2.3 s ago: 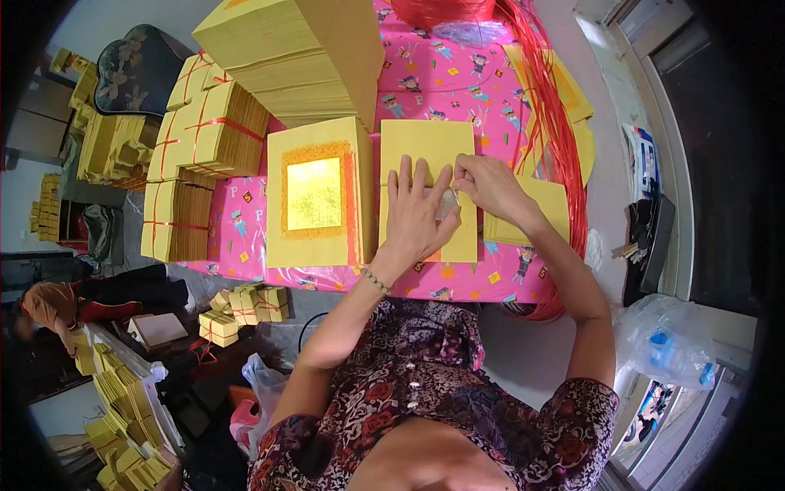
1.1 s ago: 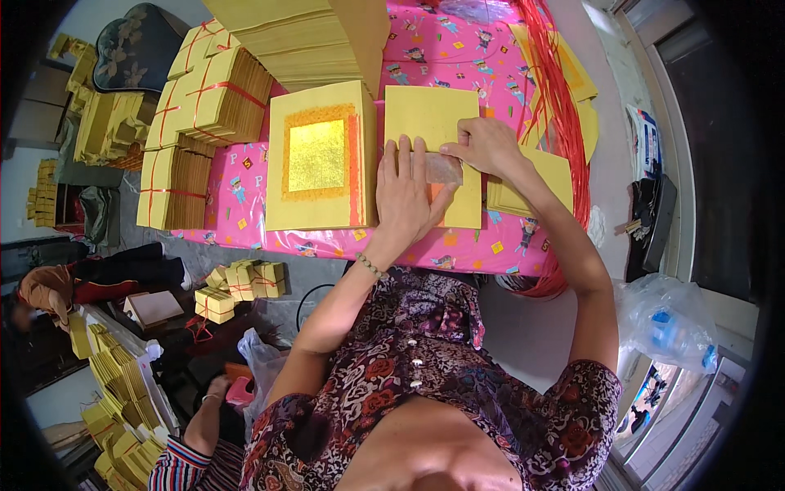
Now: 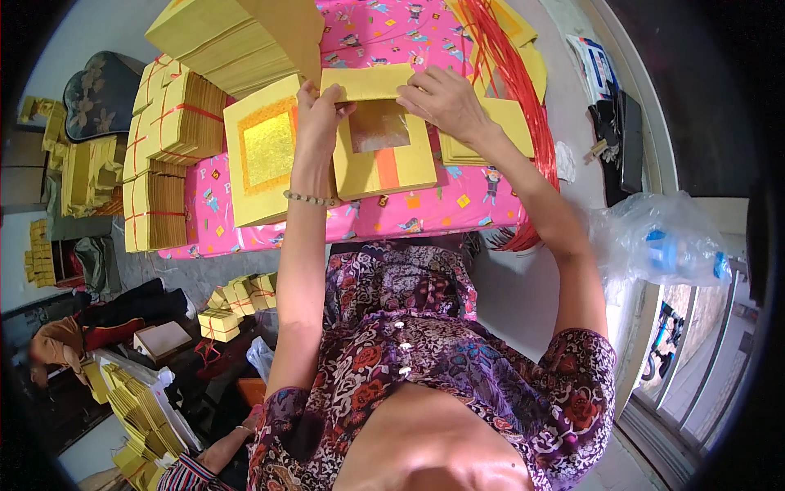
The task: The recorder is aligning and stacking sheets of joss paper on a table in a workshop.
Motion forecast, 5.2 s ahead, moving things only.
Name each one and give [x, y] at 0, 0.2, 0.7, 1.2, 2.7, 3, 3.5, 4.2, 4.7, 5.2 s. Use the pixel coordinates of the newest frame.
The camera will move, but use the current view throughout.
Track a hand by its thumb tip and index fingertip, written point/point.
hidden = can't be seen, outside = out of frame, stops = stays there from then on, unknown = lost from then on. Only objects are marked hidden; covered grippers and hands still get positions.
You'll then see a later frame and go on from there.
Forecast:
yellow joss paper sheets with silver foil: [368, 83] [408, 72] [489, 123] [485, 130] [482, 130] [488, 130] [465, 124] stops
yellow joss paper sheets with silver foil: [381, 141] [381, 141] [381, 141] [381, 141] [381, 141] [381, 141] [368, 142] [347, 145] [348, 144] [332, 121]
left hand: [338, 83]/[316, 79] [377, 91]/[354, 70] [469, 135]/[440, 86] [464, 157]/[445, 100] [458, 166]/[440, 111] [473, 158]/[450, 96] [392, 187]/[386, 156] [378, 183]/[375, 177] [378, 172]/[374, 170] [379, 161]/[373, 129]
right hand: [406, 104]/[409, 94] [452, 90]/[459, 70] [524, 138]/[530, 122] [520, 142]/[531, 128] [505, 164]/[513, 133] [513, 163]/[531, 125] [438, 181]/[433, 153] [416, 171]/[425, 165] [416, 163]/[423, 156] [410, 125]/[418, 117]

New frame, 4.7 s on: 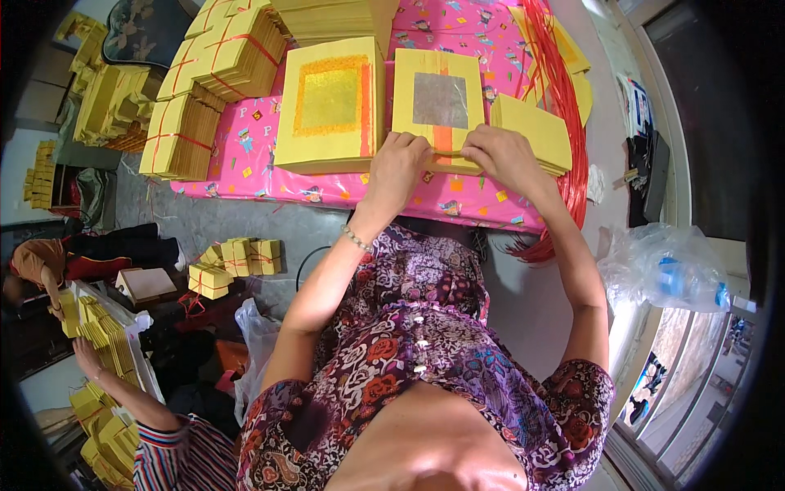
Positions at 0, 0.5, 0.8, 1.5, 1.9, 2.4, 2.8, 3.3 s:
yellow joss paper sheets with silver foil: [439, 106] [439, 94] [442, 81] [442, 86] stops
left hand: [429, 153]/[426, 150] [437, 140]/[442, 108] [466, 132]/[461, 90] [470, 122]/[460, 83] [469, 122]/[460, 86] [474, 126]/[461, 90] [475, 131]/[460, 94] [465, 134]/[459, 95]
right hand: [467, 154]/[473, 149] [471, 116]/[477, 112] [462, 63]/[467, 61] [443, 60]/[441, 56] [443, 64]/[441, 59] [436, 64]/[431, 58] [438, 68]/[430, 60] [467, 112]/[475, 106]

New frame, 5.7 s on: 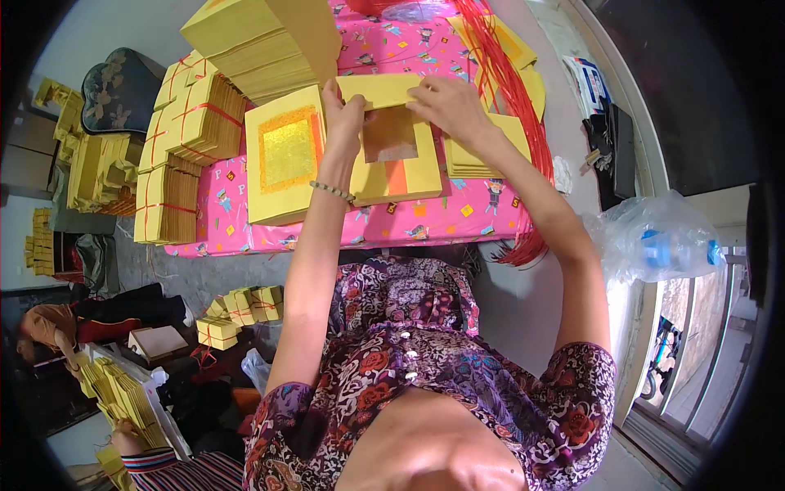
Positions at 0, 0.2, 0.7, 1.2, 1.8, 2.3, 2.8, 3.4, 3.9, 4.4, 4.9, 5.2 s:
yellow joss paper sheets with silver foil: [381, 91] [433, 84] [490, 139] [488, 141] [480, 138] stops
yellow joss paper sheets with silver foil: [392, 147] [392, 147] [392, 147] [392, 147] [392, 147] [381, 140] [380, 138] [380, 138] [380, 137] [377, 132] [376, 107] [380, 101]
left hand: [364, 95]/[340, 77] [410, 103]/[392, 78] [466, 149]/[447, 117] [458, 152]/[447, 112] [430, 167]/[433, 142] [393, 199]/[393, 178] [393, 195]/[393, 182] [392, 193]/[393, 182] [392, 193]/[393, 182] [391, 190]/[399, 174] [411, 167]/[409, 132] [425, 149]/[410, 110]
right hand: [415, 108]/[419, 96] [478, 93]/[487, 78] [521, 147]/[528, 132] [515, 151]/[525, 135] [503, 139]/[503, 124] [425, 193]/[425, 175] [424, 182]/[431, 176] [423, 179]/[430, 174] [423, 179]/[430, 174] [421, 180]/[424, 170] [415, 96]/[414, 89] [407, 90]/[407, 84]

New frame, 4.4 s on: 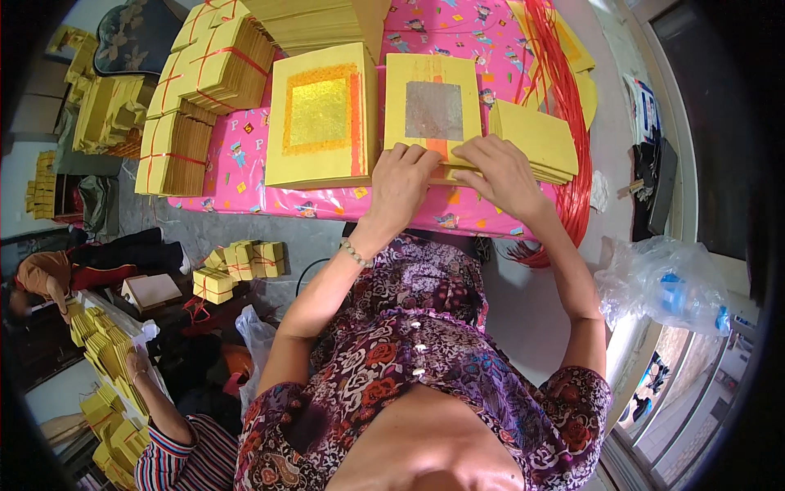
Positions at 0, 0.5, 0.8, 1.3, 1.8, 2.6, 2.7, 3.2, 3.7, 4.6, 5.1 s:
yellow joss paper sheets with silver foil: [433, 112] [436, 90] [435, 85] [435, 86] [435, 87] [432, 86] [429, 88] [431, 86] [430, 87] [429, 68] [490, 57]
left hand: [425, 171]/[436, 156] [452, 152]/[457, 115] [467, 134]/[459, 91] [467, 132]/[456, 90] [467, 132]/[454, 92] [459, 143]/[444, 101] [456, 144]/[444, 102] [449, 143]/[443, 102] [442, 146]/[425, 104] [422, 73]/[387, 51] [453, 69]/[432, 38]
right hand: [461, 168]/[465, 158] [468, 77]/[467, 68] [455, 67]/[456, 61] [429, 67]/[425, 60] [428, 68]/[424, 61] [453, 86]/[459, 79] [455, 113]/[464, 106] [451, 114]/[460, 109] [441, 113]/[455, 113] [452, 98]/[455, 90] [537, 89]/[553, 73]

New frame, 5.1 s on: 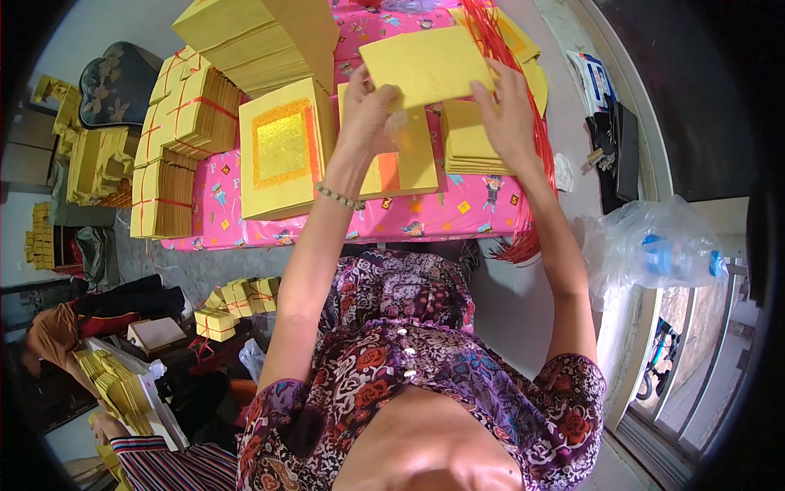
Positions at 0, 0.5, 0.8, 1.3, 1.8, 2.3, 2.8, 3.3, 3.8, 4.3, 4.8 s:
yellow joss paper sheets with silver foil: [426, 66] [490, 131] [485, 134] [482, 136] [465, 127] stops
yellow joss paper sheets with silver foil: [395, 145] [395, 145] [395, 145] [395, 145] [377, 135] [370, 134] [369, 135] [369, 135] [369, 134] [363, 122] [368, 96]
left hand: [393, 86]/[372, 61] [466, 140]/[444, 105] [463, 143]/[439, 110] [457, 142]/[442, 100] [392, 196]/[388, 165] [383, 194]/[384, 175] [382, 193]/[383, 179] [382, 193]/[384, 179] [384, 193]/[384, 179] [387, 180]/[386, 165] [413, 145]/[399, 104]
right hand: [475, 86]/[488, 66] [521, 145]/[532, 131] [514, 148]/[525, 136] [514, 150]/[529, 134] [444, 169]/[446, 155] [417, 189]/[417, 171] [413, 179]/[421, 173] [411, 177]/[420, 171] [412, 177]/[419, 171] [411, 163]/[417, 155] [396, 77]/[399, 75]

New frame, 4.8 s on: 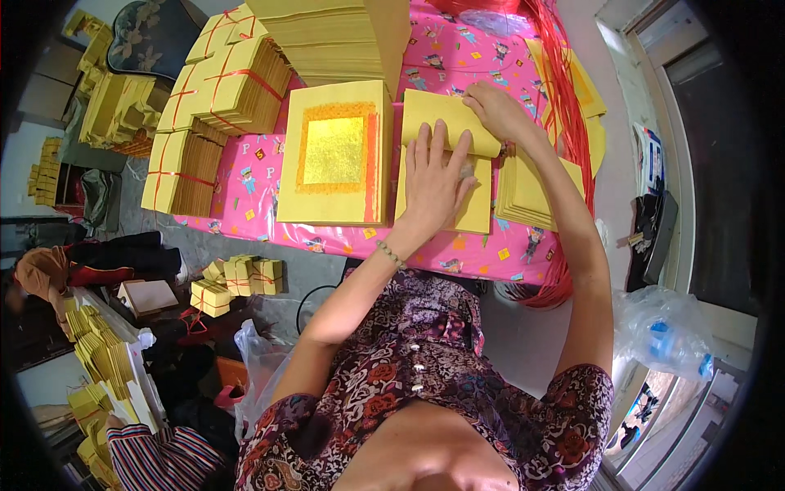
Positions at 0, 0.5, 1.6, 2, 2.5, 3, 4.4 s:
yellow joss paper sheets with silver foil: [448, 123] [447, 126] [445, 127] [446, 127] [443, 126] [443, 126] [475, 91]
left hand: [469, 178]/[468, 134] [471, 174]/[465, 132] [477, 188]/[457, 145] [476, 195]/[456, 145] [472, 196]/[455, 146] [457, 192]/[433, 147] [452, 113]/[429, 82]
right hand: [464, 99]/[466, 96] [448, 99]/[447, 93] [443, 103]/[441, 96] [455, 95]/[459, 86] [469, 162]/[476, 153] [455, 152]/[473, 147] [528, 123]/[540, 104]

